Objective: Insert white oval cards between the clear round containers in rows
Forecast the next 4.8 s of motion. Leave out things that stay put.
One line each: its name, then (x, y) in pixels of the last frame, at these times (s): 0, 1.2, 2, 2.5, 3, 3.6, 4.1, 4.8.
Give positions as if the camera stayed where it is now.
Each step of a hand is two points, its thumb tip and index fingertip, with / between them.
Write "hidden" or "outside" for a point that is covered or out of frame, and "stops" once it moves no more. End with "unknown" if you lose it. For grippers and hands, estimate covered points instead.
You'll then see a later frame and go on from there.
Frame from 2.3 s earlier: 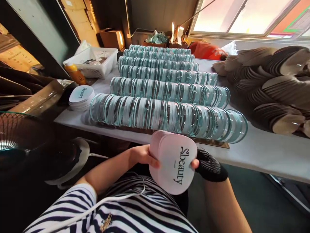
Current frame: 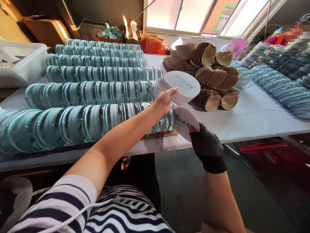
stack of white oval cards: (180, 87) (181, 86) (157, 87) (158, 87) (159, 86) (136, 82) (139, 85) (140, 84)
white oval card: hidden hidden hidden hidden hidden (175, 129) (153, 122) hidden
left hand: (178, 86)/(177, 81) (181, 90)/(180, 88) (156, 88)/(152, 81) (156, 88)/(153, 80) (159, 90)/(159, 89) (135, 84)/(132, 78) (137, 87)/(134, 79) (141, 90)/(139, 83)
right hand: (190, 124)/(191, 124) (207, 94)/(211, 90) (176, 125)/(177, 116) (167, 120)/(169, 121) (186, 103)/(186, 99) (179, 131)/(188, 127) (157, 121)/(159, 122) (168, 99)/(174, 91)

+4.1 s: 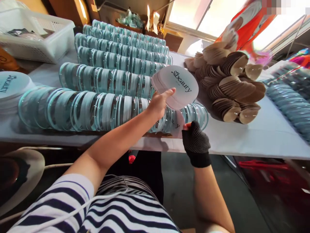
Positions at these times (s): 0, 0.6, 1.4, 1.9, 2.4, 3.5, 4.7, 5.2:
stack of white oval cards: (175, 87) (179, 86) (159, 82) (157, 85) (161, 83) (139, 80) (138, 81) (124, 82)
left hand: (175, 88)/(171, 80) (178, 92)/(177, 84) (154, 82)/(152, 76) (151, 85)/(149, 79) (160, 88)/(158, 81) (136, 81)/(134, 73) (137, 83)/(137, 77) (132, 92)/(131, 90)
right hand: (183, 125)/(183, 126) (205, 106)/(208, 99) (170, 128)/(174, 120) (162, 122)/(162, 124) (184, 93)/(191, 81) (155, 124)/(157, 124) (153, 116)/(155, 118) (151, 96)/(167, 84)

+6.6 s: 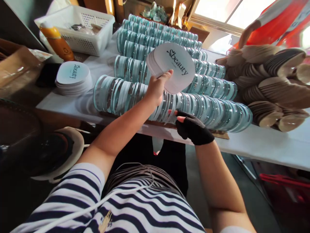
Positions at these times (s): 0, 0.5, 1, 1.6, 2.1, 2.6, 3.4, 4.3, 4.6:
stack of white oval cards: (171, 67) (179, 67) (166, 62) (155, 64) (154, 62) (154, 63) (131, 48) (134, 59) (134, 60)
white oval card: hidden hidden (245, 68) (160, 109) (160, 103) hidden hidden hidden hidden
white oval card: hidden hidden hidden hidden hidden hidden (161, 118) (145, 101) (145, 102)
left hand: (173, 69)/(170, 62) (178, 79)/(176, 78) (165, 68)/(164, 60) (151, 64)/(151, 57) (148, 63)/(149, 56) (152, 67)/(150, 57) (128, 52)/(130, 47) (128, 56)/(131, 56) (129, 57)/(132, 57)
right hand: (175, 116)/(169, 116) (188, 89)/(198, 71) (213, 101)/(237, 90) (165, 110)/(167, 108) (160, 111)/(161, 112) (158, 115)/(154, 115) (167, 124)/(173, 103) (146, 108)/(147, 110) (143, 111)/(143, 114)

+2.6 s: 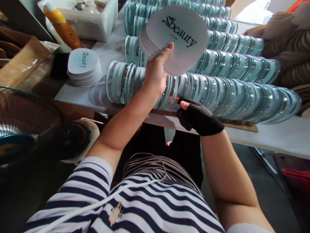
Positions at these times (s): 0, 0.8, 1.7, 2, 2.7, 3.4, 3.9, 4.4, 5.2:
stack of white oval cards: (174, 39) (146, 22) (149, 37) (149, 39) (146, 44) (152, 50) (144, 32) (73, 3) (112, 46)
white oval card: hidden (182, 109) (159, 90) (160, 91) hidden hidden hidden hidden hidden
white oval card: hidden hidden hidden hidden hidden hidden (161, 26) (232, 30) (142, 93)
left hand: (170, 45)/(168, 32) (142, 28)/(145, 20) (142, 34)/(146, 32) (142, 35)/(147, 33) (137, 35)/(141, 31) (149, 39)/(148, 38) (152, 49)/(147, 40) (71, 9)/outside (105, 52)/(108, 47)
right hand: (178, 105)/(170, 106) (191, 115)/(198, 90) (161, 97)/(161, 99) (158, 101)/(157, 105) (166, 82)/(148, 88) (154, 93)/(147, 94) (182, 54)/(201, 12) (212, 65)/(256, 37) (147, 93)/(151, 96)

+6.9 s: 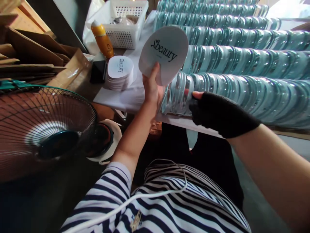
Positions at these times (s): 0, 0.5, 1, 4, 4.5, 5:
stack of white oval cards: (164, 56) (156, 50) (120, 66) hidden hidden hidden
row of clear round containers: (235, 97) (235, 97) (235, 97) (188, 105) outside outside
white oval card: hidden (169, 44) (238, 58) hidden hidden hidden
left hand: (156, 64)/(149, 54) (169, 57)/(154, 45) (120, 63)/(109, 56) unknown
right hand: (198, 91)/(188, 99) (177, 70)/(179, 35) (243, 62)/(261, 29) outside unknown

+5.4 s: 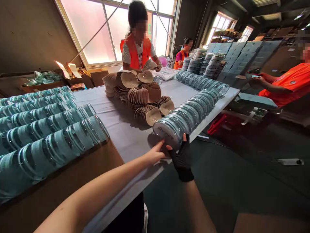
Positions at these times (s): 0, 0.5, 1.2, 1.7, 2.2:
row of clear round containers: (188, 116) (195, 109) (196, 108) (194, 110) (193, 112)
left hand: (167, 159)/(168, 140) (166, 153)/(173, 145) (169, 155)/(174, 149) (169, 148)/(165, 146) (167, 142)/(165, 146)
right hand: (171, 145)/(185, 134) (179, 132)/(190, 124) (180, 136)/(192, 131) (182, 154)/(181, 143) (228, 166)/(223, 165)

